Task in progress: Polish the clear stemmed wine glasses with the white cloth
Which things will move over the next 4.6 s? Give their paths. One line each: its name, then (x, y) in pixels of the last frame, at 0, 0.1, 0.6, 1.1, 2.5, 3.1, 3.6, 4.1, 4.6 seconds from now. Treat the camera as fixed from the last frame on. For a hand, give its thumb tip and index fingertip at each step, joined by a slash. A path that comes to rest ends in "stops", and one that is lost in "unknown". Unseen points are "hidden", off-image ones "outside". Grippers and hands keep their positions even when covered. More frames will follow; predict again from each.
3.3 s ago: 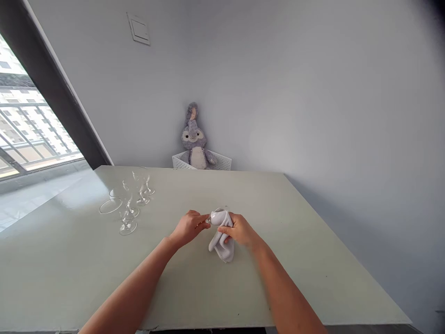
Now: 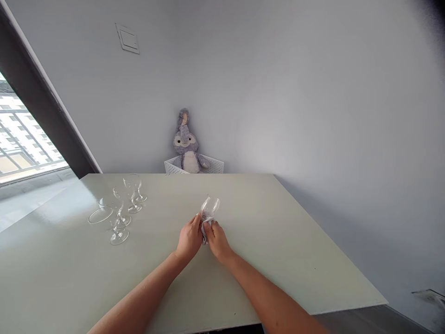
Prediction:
white cloth: (207, 229) (204, 232) (209, 250) (213, 247) (202, 248) (208, 239) (207, 239) (218, 229) (208, 234)
clear stemmed wine glass: (209, 212) (208, 213) (223, 225) hidden (256, 185) stops
clear stemmed wine glass: (110, 224) (110, 224) (110, 224) (110, 224) (110, 224) (110, 224) (119, 223) (196, 207) (201, 221)
left hand: (198, 226)/(206, 217) (198, 221)/(203, 214) (206, 228)/(213, 217) (214, 238)/(212, 216) (190, 216)/(190, 212) (122, 231)/(98, 235) (135, 223)/(116, 220) (196, 217)/(192, 206) (199, 224)/(201, 210)
right hand: (208, 221)/(202, 223) (203, 228)/(201, 230) (206, 228)/(205, 214) unknown

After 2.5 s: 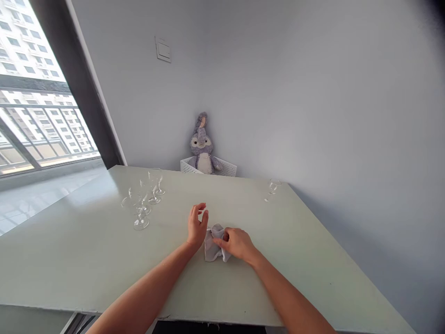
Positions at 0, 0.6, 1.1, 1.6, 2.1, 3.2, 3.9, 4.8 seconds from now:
white cloth: (216, 243) (222, 235) (222, 235) (233, 227) (224, 230) (224, 235) (224, 235) (236, 230)
clear stemmed wine glass: (135, 210) (135, 210) (144, 210) (211, 205) (215, 219) (226, 223) (224, 225) (222, 223)
left hand: (206, 212)/(206, 208) (148, 216)/(128, 218) (158, 211)/(142, 208) (211, 213)/(208, 203) (213, 220)/(217, 208) (221, 228)/(222, 222) (221, 230)/(222, 222) (216, 228)/(212, 231)
right hand: (218, 239)/(228, 243) (233, 224)/(238, 226) (240, 218)/(237, 222) (251, 211)/(247, 212) (232, 229)/(225, 227) (231, 231)/(227, 229) (231, 227)/(227, 225) (240, 229)/(235, 224)

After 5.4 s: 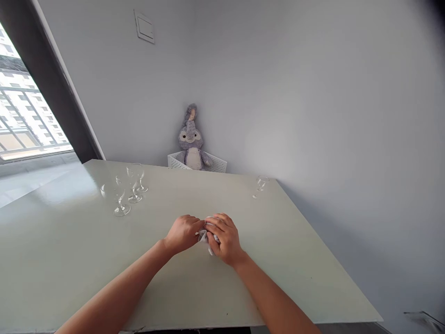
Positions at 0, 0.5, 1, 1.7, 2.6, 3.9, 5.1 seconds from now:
white cloth: (210, 238) (233, 242) (219, 247) (221, 268) (208, 262) (205, 262) (199, 265)
clear stemmed wine glass: (207, 229) (218, 234) (216, 216) (202, 226) (186, 219) (187, 208) (192, 217)
left hand: (200, 230)/(199, 234) (214, 244)/(213, 232) (206, 224)/(209, 216) (206, 225)/(208, 210) (195, 209)/(189, 209) (198, 208)/(193, 207) unknown
right hand: (210, 234)/(203, 227) (233, 212)/(240, 225) (230, 218)/(212, 219) (206, 229)/(202, 246) (206, 239)/(204, 234) (208, 245)/(199, 233) (203, 225)/(203, 226)

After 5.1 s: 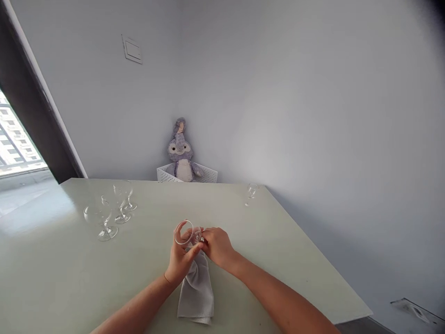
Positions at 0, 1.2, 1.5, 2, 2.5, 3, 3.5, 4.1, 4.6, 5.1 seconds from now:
white cloth: (197, 291) (197, 291) (194, 285) (206, 260) (210, 245) (204, 255) (207, 255) (212, 250) (209, 255) (208, 246)
clear stemmed wine glass: (188, 235) (241, 197) stops
clear stemmed wine glass: (99, 218) (99, 218) (99, 218) (98, 220) (168, 214) (196, 229) (207, 235) (208, 233) (202, 239) (202, 244)
right hand: (199, 241)/(198, 242) (234, 211)/(233, 211) (187, 278)/(192, 264) (213, 244)/(216, 246) (222, 229)/(219, 233) (209, 241)/(207, 228) (211, 237)/(207, 240) (214, 241)/(212, 241) (211, 248)/(211, 249) (211, 251)/(203, 254)

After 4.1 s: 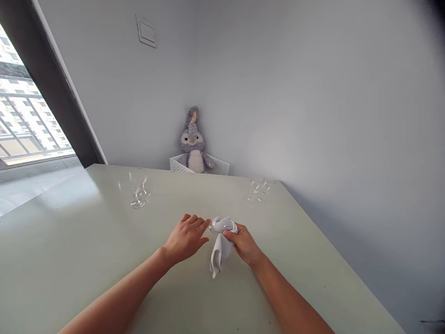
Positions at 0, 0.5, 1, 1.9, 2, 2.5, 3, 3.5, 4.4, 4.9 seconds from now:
white cloth: (222, 242) (219, 247) (218, 238) (229, 241) (233, 245) (207, 249) (216, 263) (219, 248) (218, 265) (208, 264)
clear stemmed wine glass: (218, 225) (212, 230) (212, 234) (222, 243) (223, 240) (219, 226) (213, 223) (201, 222) (198, 219) (185, 210)
left hand: (210, 237)/(211, 224) (207, 234)/(205, 233) (206, 237)/(204, 244) (214, 248)/(211, 245) (215, 247)/(217, 240) (213, 239)/(211, 220) (207, 227)/(212, 217) (205, 223)/(203, 216) (199, 216)/(193, 204) (197, 217)/(190, 203)
right hand: (224, 233)/(221, 233) (221, 240)/(220, 241) (220, 242)/(212, 244) (226, 226)/(221, 237) (230, 222)/(227, 232) (224, 232)/(215, 225) (220, 233)/(216, 243) (227, 225)/(224, 230) (219, 235)/(204, 255) (210, 228)/(209, 219)

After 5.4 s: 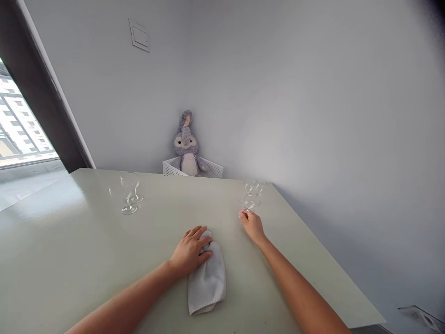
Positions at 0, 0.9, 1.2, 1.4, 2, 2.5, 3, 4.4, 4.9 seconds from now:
white cloth: (207, 276) (206, 269) (203, 271) (206, 272) (229, 243) (217, 251) (210, 252) (206, 255) (235, 211)
clear stemmed wine glass: (250, 203) (260, 200) stops
clear stemmed wine glass: (122, 197) (122, 197) (122, 197) (124, 197) (198, 218) (202, 227) (207, 233) (205, 235) (203, 224)
left hand: (210, 254)/(214, 242) (133, 205)/(124, 206) (128, 204)/(111, 205) (138, 202)/(126, 199) (188, 227)/(189, 225) (190, 229)/(191, 229) (198, 235)/(204, 226) (201, 239)/(199, 235) (198, 231)/(197, 235)
right hand: (241, 213)/(239, 214) (245, 217)/(244, 218) (192, 258)/(191, 249) (192, 267)/(196, 262) (231, 219)/(232, 225) (211, 238)/(203, 234) (209, 247)/(203, 240) (210, 247)/(205, 241) (235, 222)/(226, 212)

